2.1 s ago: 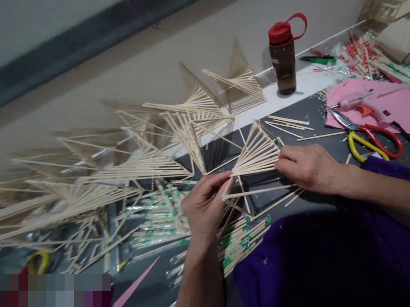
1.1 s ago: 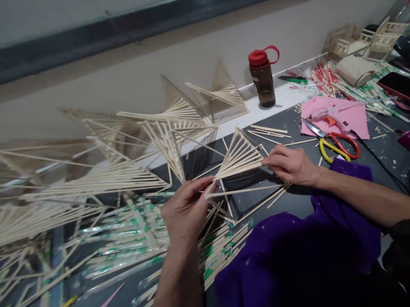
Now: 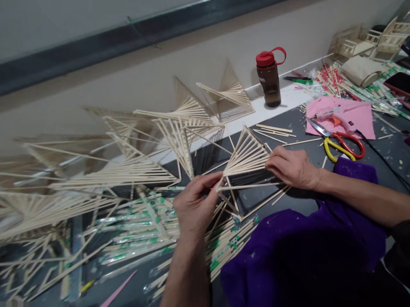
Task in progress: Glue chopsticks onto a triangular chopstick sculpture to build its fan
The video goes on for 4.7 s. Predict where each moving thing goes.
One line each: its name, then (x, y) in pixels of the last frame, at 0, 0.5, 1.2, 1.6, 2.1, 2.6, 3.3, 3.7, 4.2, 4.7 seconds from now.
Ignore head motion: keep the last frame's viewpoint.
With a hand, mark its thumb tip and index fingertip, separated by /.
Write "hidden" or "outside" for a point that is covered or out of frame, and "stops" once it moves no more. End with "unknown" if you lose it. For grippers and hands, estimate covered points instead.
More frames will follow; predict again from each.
right hand: (270, 166)/(270, 167) (275, 165)/(274, 167) (273, 167)/(271, 169) (272, 167)/(271, 168) (272, 166)/(271, 167) (271, 166)/(269, 168) (280, 156)/(281, 159) (271, 176)/(271, 179) (270, 180)/(265, 185) (274, 182)/(266, 188)

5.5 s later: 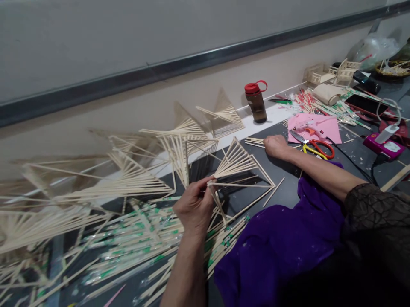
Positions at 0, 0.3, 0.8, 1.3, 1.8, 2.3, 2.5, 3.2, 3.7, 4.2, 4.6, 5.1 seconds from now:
short bare wooden chopstick: hidden (260, 123) (246, 170) (244, 175) (239, 179) (239, 177) (240, 176) (242, 172) (242, 172) (239, 173) stops
left hand: (211, 183)/(213, 177) (222, 184)/(224, 181) (220, 187)/(218, 181) (218, 190)/(216, 183) (216, 190)/(215, 184) (216, 190)/(215, 181) (217, 189)/(218, 181) (218, 186)/(221, 178) (219, 186)/(220, 178) (218, 187)/(216, 178) (217, 187)/(216, 179) unknown
right hand: (268, 148)/(268, 146) (271, 134)/(270, 138) (269, 165)/(267, 168) (266, 168)/(263, 172) (262, 171)/(260, 176) (265, 169)/(262, 175) (264, 169)/(260, 173) (265, 165)/(266, 166) (267, 165)/(266, 166) (266, 165)/(264, 167) (263, 167)/(264, 167) (262, 167)/(262, 166)

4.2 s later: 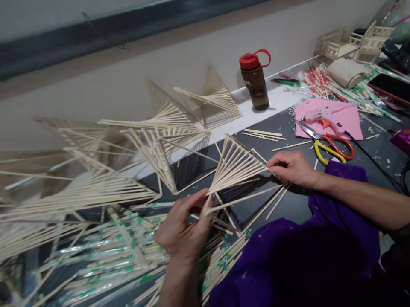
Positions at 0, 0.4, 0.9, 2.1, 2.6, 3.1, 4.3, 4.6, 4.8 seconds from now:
right hand: (272, 169)/(269, 172) (268, 171)/(269, 171) (267, 172)/(266, 170) (265, 174)/(266, 172) (265, 173)/(266, 173) (266, 173)/(267, 174) (266, 175)/(270, 174) (267, 173)/(270, 173) (271, 168)/(271, 169)

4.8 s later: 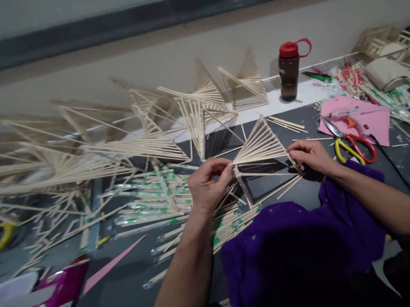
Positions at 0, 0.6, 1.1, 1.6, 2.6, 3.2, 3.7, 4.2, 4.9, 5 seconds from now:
short bare wooden chopstick: (259, 159) (252, 158) (255, 159) (252, 167) (340, 266) outside outside (311, 242) (312, 195) (314, 193)
scissors with red and yellow handles: (343, 139) (343, 139) (343, 139) (343, 139) (343, 139) (343, 139) (343, 139) (346, 138) (351, 135) (349, 135)
left hand: (231, 166)/(231, 165) (225, 166)/(225, 164) (227, 165)/(225, 163) (197, 189)/(195, 184) (333, 282)/(351, 288) unknown
right hand: (290, 154)/(289, 156) (299, 150)/(298, 153) (289, 167)/(289, 167) (306, 149)/(302, 150) (340, 253)/(341, 266) outside (348, 205)/(334, 195) unknown

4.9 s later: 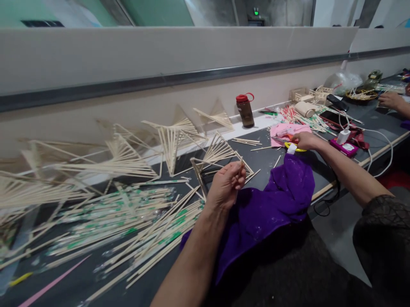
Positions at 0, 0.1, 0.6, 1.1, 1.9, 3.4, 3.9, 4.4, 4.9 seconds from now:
short bare wooden chopstick: (240, 162) (242, 160) (242, 158) (199, 174) (210, 184) hidden hidden hidden hidden
scissors with red and yellow handles: (290, 143) (289, 143) (279, 142) (247, 168) (246, 177) (255, 176) stops
left hand: (246, 164)/(243, 168) (247, 162)/(243, 167) (248, 158)/(243, 164) (206, 164)/(203, 169) (220, 175)/(219, 178) (231, 179)/(233, 183) stops
right hand: (293, 147)/(292, 143) (292, 147)/(291, 144) (278, 153)/(272, 134) (248, 182)/(237, 158) (246, 195)/(234, 168) (251, 188)/(240, 168) (251, 189)/(241, 171) (257, 179)/(245, 171) (253, 183)/(243, 169)

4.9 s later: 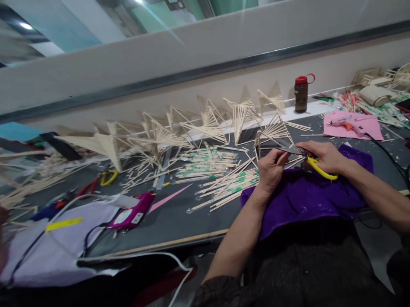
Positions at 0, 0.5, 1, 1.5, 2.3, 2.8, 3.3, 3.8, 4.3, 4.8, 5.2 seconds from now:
left hand: (290, 152)/(288, 156) (288, 153)/(289, 161) (288, 153)/(289, 163) (286, 152)/(287, 158) (286, 153)/(287, 163) (286, 153)/(288, 164) (287, 152)/(285, 156) (287, 153)/(287, 159) (288, 153)/(290, 157) (287, 154)/(287, 165) (287, 155)/(286, 167)

